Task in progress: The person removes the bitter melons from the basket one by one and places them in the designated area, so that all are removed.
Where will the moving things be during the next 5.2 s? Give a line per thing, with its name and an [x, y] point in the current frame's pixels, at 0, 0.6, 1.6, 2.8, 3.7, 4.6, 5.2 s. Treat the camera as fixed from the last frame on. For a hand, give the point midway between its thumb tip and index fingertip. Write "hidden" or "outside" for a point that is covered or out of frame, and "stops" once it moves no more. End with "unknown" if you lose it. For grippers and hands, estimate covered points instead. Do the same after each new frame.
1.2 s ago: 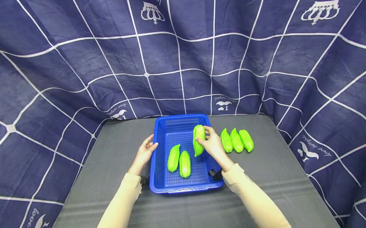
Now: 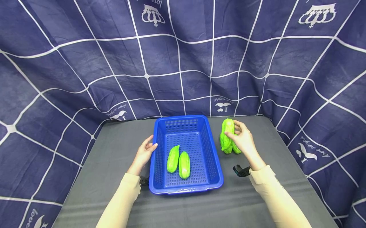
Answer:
green bitter melon: [227, 134] [230, 152] [230, 167] stops
right hand: [230, 127] [230, 144] [229, 160] [228, 160] [228, 147] [203, 135] [188, 141]

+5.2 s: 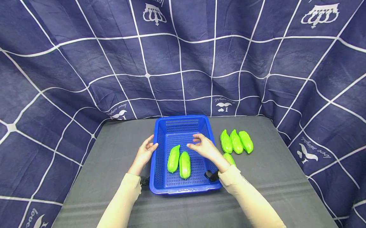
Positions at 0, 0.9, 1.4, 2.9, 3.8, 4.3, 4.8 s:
green bitter melon: [185, 165] [185, 165] [185, 165] [186, 165] [188, 151] [191, 144] [199, 138]
right hand: [188, 141] [181, 155] [181, 158] [182, 160] [184, 145] [189, 139] [199, 133]

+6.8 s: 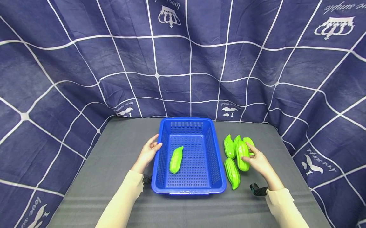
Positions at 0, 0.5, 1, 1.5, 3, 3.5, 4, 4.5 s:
green bitter melon: [242, 156] [245, 167] [246, 172] stops
right hand: [244, 151] [246, 162] [246, 167] [246, 170] [247, 164] [242, 153] [231, 145] [212, 142]

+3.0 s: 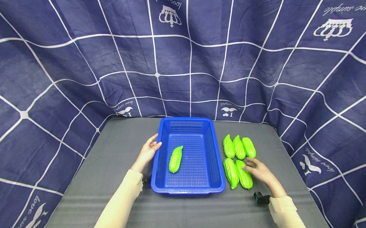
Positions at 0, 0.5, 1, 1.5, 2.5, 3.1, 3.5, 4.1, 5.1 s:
right hand: [246, 164] [242, 153] [231, 145] [212, 141] [187, 145] [179, 151] [176, 154] [172, 158] [172, 161]

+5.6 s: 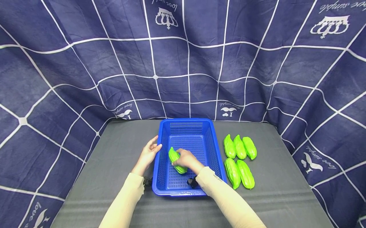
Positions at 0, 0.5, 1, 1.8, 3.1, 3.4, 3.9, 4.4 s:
green bitter melon: [178, 161] [179, 157] [181, 154] [194, 143] [235, 143] [242, 148] [252, 156] [257, 165]
right hand: [172, 160] [174, 156] [176, 152] [192, 140] [235, 141] [245, 145] [254, 153] [258, 162]

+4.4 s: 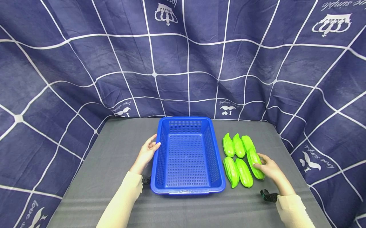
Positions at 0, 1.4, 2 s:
green bitter melon: [256, 164] [258, 175] [257, 176]
right hand: [257, 161] [257, 174] [257, 173]

